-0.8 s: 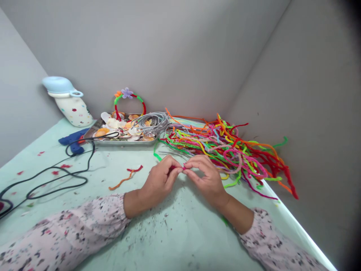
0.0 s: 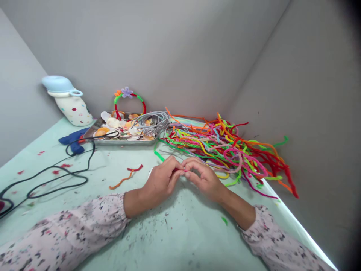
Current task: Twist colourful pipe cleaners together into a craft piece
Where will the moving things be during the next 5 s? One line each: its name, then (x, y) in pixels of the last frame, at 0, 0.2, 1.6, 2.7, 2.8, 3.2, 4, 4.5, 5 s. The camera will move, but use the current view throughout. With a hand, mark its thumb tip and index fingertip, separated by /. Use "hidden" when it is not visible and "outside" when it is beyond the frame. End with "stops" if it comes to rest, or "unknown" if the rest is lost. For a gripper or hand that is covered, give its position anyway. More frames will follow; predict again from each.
wire headband wrapped in green and pink pipe cleaners: (183, 170) (184, 170) (185, 171) (181, 170) (181, 171) (179, 171) (176, 162) (177, 163) (179, 164)
bunch of colourful pipe cleaners: (226, 149) (226, 149) (226, 149) (219, 143) (218, 143) (218, 132) (213, 128) stops
left hand: (182, 171)/(183, 173) (182, 170)/(183, 172) (183, 170)/(182, 173) (184, 172)/(183, 175) (183, 172)/(184, 175) (183, 172)/(184, 175) (177, 162)/(179, 163) (178, 163)/(180, 166) (178, 164)/(179, 166)
right hand: (185, 173)/(186, 175) (186, 174)/(186, 173) (186, 175)/(188, 174) (230, 143)/(238, 135) (229, 145)/(237, 139) (238, 114)/(236, 113) (201, 134)/(195, 133) (183, 166)/(181, 166) (186, 166)/(186, 161)

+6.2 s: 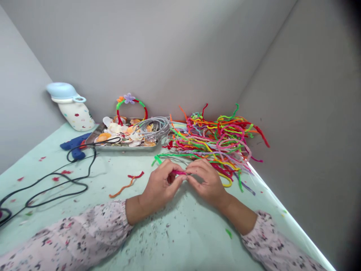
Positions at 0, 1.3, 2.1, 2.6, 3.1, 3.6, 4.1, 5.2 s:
wire headband wrapped in green and pink pipe cleaners: (178, 172) (185, 152) (183, 144) (183, 149) (172, 168) (177, 179) (174, 167) (172, 165)
left hand: (184, 176)/(182, 175) (173, 160)/(174, 168) unknown
right hand: (187, 176)/(185, 174) (205, 155)/(202, 156) (208, 155)/(205, 153) (198, 166)/(194, 163) (184, 182)/(181, 180) (184, 183)/(178, 180) (206, 156)/(203, 153) (222, 149)/(216, 142)

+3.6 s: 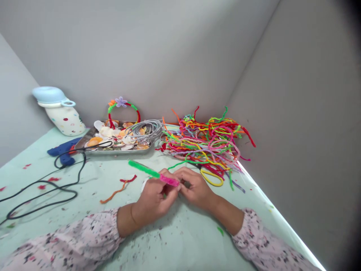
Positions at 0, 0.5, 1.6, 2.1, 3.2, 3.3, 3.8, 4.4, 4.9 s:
wire headband wrapped in green and pink pipe cleaners: (169, 181) (165, 170) (164, 167) (158, 162) (151, 185) (149, 183) (142, 169) (144, 171) (144, 179)
yellow pipe cleaner: hidden (187, 143) (190, 144) (193, 140) (197, 166) (199, 166) (197, 165) (205, 163) (193, 168)
left hand: (176, 186)/(178, 187) (173, 180)/(176, 179) (173, 177)/(173, 173) (167, 171)/(169, 169) (168, 168)/(170, 173) (166, 166)/(168, 170) (159, 159)/(161, 162) (162, 160)/(162, 162) (169, 165)/(168, 167)
right hand: (175, 184)/(170, 182) (197, 157)/(195, 154) (212, 149)/(206, 143) (211, 149)/(204, 146) (223, 162)/(217, 162) (227, 162)/(222, 165) (234, 163)/(231, 167) (245, 147)/(242, 149) (198, 166)/(193, 159)

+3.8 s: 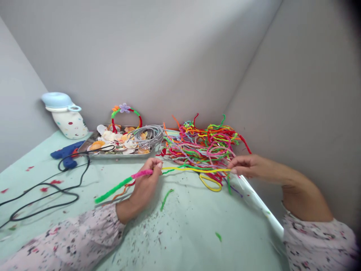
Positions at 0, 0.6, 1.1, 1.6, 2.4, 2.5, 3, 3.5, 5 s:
wire headband wrapped in green and pink pipe cleaners: (143, 173) (146, 175) (145, 183) (157, 176) (151, 169) (149, 167) (158, 166) stops
yellow pipe cleaner: (196, 170) (204, 168) (192, 173) (182, 180) (178, 179) (177, 180) (212, 181) (208, 172) (217, 183)
left hand: (160, 164)/(162, 166) (162, 165)/(162, 167) (169, 170)/(168, 171) (173, 175)/(172, 179) (166, 168)/(161, 179) (165, 167)/(159, 178) (173, 173)/(168, 182) (172, 174)/(170, 180) (171, 176)/(169, 181)
right hand: (231, 170)/(229, 173) (241, 155)/(238, 156) (196, 171)/(192, 165) (187, 179)/(183, 181) (185, 180)/(183, 185) (185, 181)/(183, 186) (179, 180)/(177, 180) (179, 181)/(174, 177) (179, 174)/(178, 179)

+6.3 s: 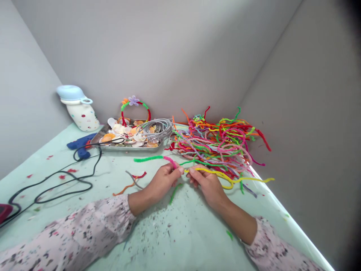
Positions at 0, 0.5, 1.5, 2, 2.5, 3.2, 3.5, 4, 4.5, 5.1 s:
wire headband wrapped in green and pink pipe cleaners: (170, 160) (168, 159) (161, 159) (159, 160) (155, 158) (149, 154) (147, 154) (147, 154) (146, 154) (154, 154)
yellow pipe cleaner: (229, 179) (221, 166) (221, 164) (213, 162) (212, 164) (208, 165) (201, 164) (203, 161) (201, 160) (190, 162)
left hand: (186, 169)/(181, 176) (183, 168)/(179, 175) (185, 168)/(182, 164) (179, 162)/(178, 173) (175, 158)/(174, 168) (168, 154)/(167, 160) (168, 153)/(166, 160) (168, 152)/(166, 159) (167, 150)/(167, 156) (174, 156)/(175, 161)
right hand: (190, 168)/(188, 175) (198, 163)/(195, 168) (199, 162)/(195, 171) (199, 162)/(197, 168) (198, 161)/(196, 170) (202, 161)/(200, 168) (202, 161)/(202, 165) (214, 154)/(213, 164) (213, 156)/(210, 162) (205, 159)/(200, 161)

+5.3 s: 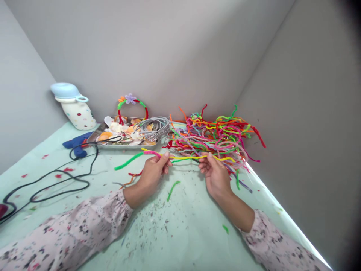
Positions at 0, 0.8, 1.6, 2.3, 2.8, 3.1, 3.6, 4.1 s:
yellow pipe cleaner: (189, 158) (185, 155) (182, 154) (181, 155) (179, 154) (178, 154) (183, 162) (183, 164)
left hand: (170, 153)/(171, 164) (166, 149)/(165, 161) (165, 150)/(164, 160) (167, 150)/(166, 161) (164, 149)/(165, 160) (164, 149)/(165, 160) (168, 150)/(166, 161) (169, 152)/(167, 163)
right hand: (208, 153)/(203, 155) (214, 150)/(210, 154) (224, 145)/(224, 155) (225, 145)/(226, 155) (216, 146)/(216, 150) (214, 155)/(213, 156) (225, 177)/(230, 181) (226, 183)/(227, 185)

